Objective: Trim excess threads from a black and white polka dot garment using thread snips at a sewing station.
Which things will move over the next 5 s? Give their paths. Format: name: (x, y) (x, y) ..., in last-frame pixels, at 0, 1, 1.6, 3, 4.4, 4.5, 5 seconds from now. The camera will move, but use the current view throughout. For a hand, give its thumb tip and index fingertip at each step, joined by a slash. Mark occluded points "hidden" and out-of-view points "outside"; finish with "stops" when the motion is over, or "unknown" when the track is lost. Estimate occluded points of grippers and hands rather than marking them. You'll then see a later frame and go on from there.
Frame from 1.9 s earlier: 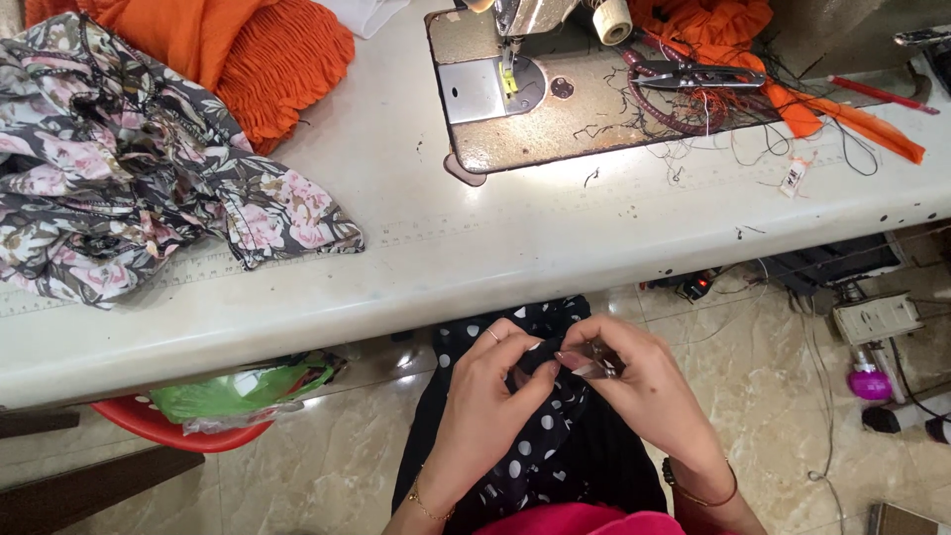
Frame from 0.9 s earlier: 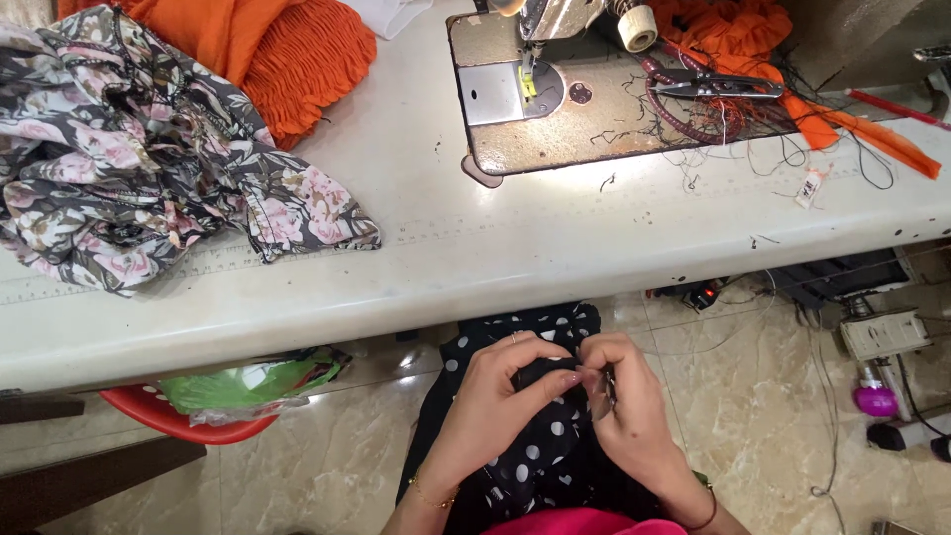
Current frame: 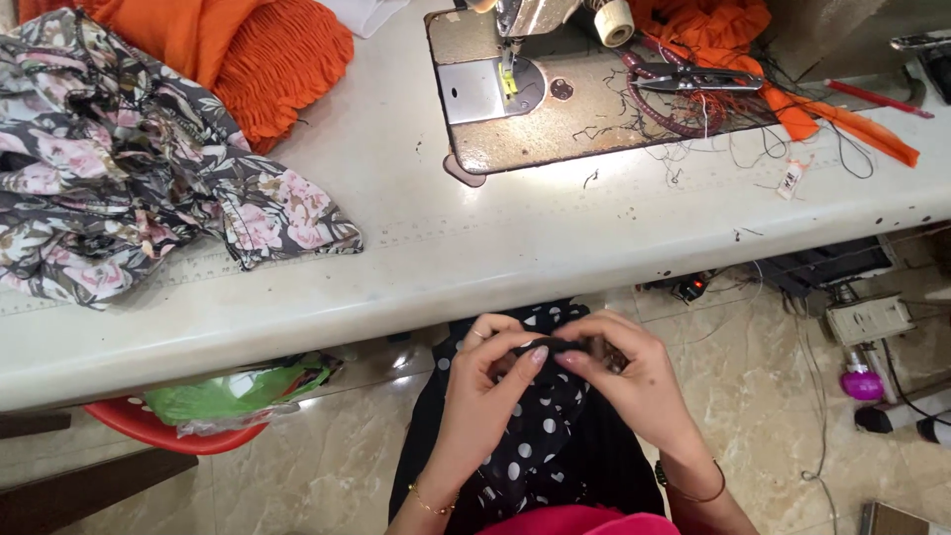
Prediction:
black and white polka dot garment: (535, 413) (541, 413) (543, 412) (554, 414) (534, 416) stops
pink-handled thread snips: (606, 354) (590, 361) (604, 351) (613, 358) (599, 380) (592, 387) (600, 381)
left hand: (543, 356)/(549, 348) (541, 349)/(533, 311) (542, 350)/(532, 309) (558, 355)/(566, 322) (531, 345)/(535, 343) (527, 341)/(530, 341) (524, 338)/(533, 336)
right hand: (567, 363)/(561, 334) (589, 367)/(577, 360) (600, 362)/(587, 352) (582, 356)/(583, 352) (564, 378)/(576, 367) (555, 394)/(568, 378) (563, 373)/(575, 360)

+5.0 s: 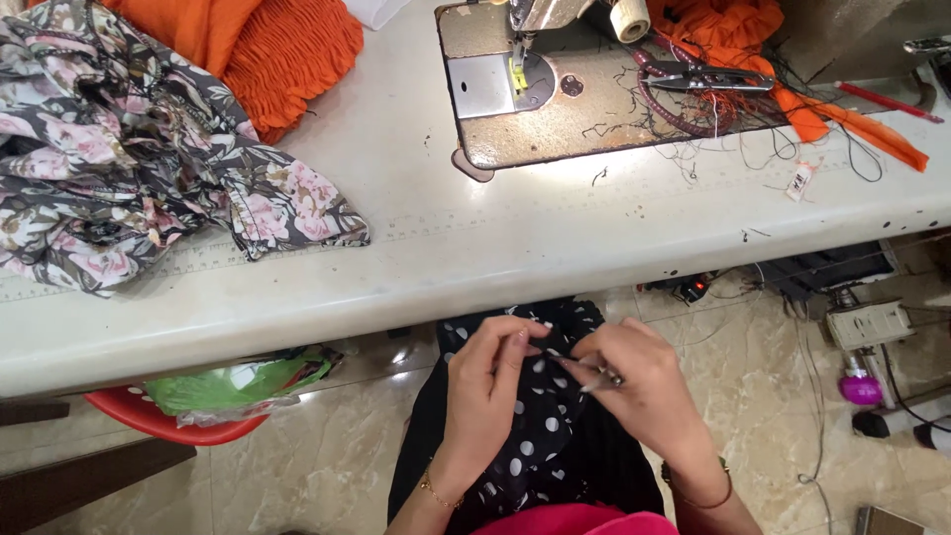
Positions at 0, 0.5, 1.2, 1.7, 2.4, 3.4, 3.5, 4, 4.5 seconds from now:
pink-handled thread snips: (602, 377) (593, 371) (598, 349) (609, 336) (609, 326) (577, 353) stops
left hand: (526, 334)/(535, 332) (498, 321)/(509, 326) (524, 360)/(541, 322) (538, 348)/(535, 330) (550, 349)/(551, 342) (546, 348)/(548, 345) (546, 347)/(547, 345) (549, 349)/(550, 348) (553, 351)/(547, 357)
right hand: (564, 369)/(577, 356) (560, 388)/(562, 347) (561, 369)/(561, 328) (575, 336)/(579, 336) (578, 330)/(572, 332) (573, 365)/(560, 330) (573, 365)/(559, 330) (574, 363)/(559, 334) (576, 350)/(578, 364)

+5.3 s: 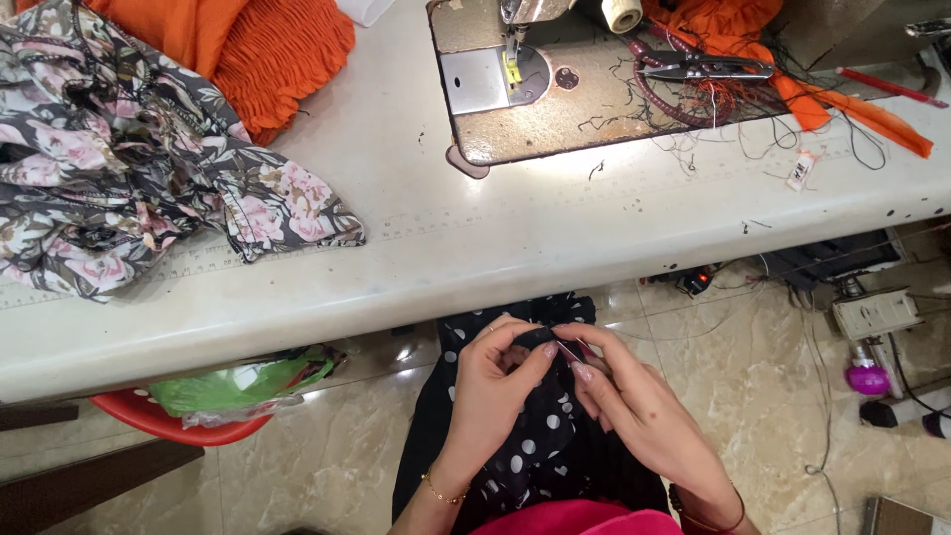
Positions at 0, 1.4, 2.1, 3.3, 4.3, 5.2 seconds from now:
pink-handled thread snips: (581, 358) (589, 360) (607, 384) (612, 352) (612, 343) (597, 355)
left hand: (550, 348)/(552, 340) (551, 355)/(552, 349) (553, 358)/(558, 352) (547, 347)/(548, 346) (564, 366)/(560, 346) (547, 378)/(555, 373)
right hand: (582, 368)/(562, 329) (586, 360)/(560, 342) (596, 345)/(562, 345) (589, 360)/(576, 320) (574, 350)/(583, 350) (585, 336)/(583, 350)

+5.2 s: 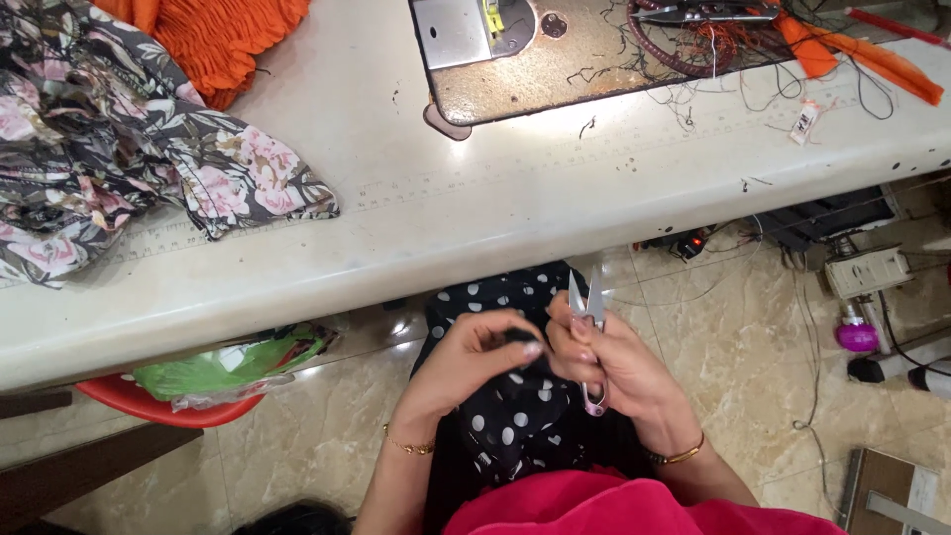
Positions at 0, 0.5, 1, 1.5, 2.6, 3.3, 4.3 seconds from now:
pink-handled thread snips: (590, 330) (597, 320) (599, 306) (562, 333) (573, 324) (587, 310) (567, 327)
left hand: (539, 355)/(547, 349) (528, 332)/(533, 308) (525, 317)/(534, 318) (525, 315)/(537, 318) (539, 320)/(545, 319) (535, 315)/(531, 316) (536, 321)/(535, 312)
right hand: (577, 310)/(576, 324) (554, 335)/(552, 325) (589, 315)/(585, 281) (554, 342)/(542, 306) (566, 332)/(548, 308) (582, 316)/(565, 309) (560, 335)/(542, 300)

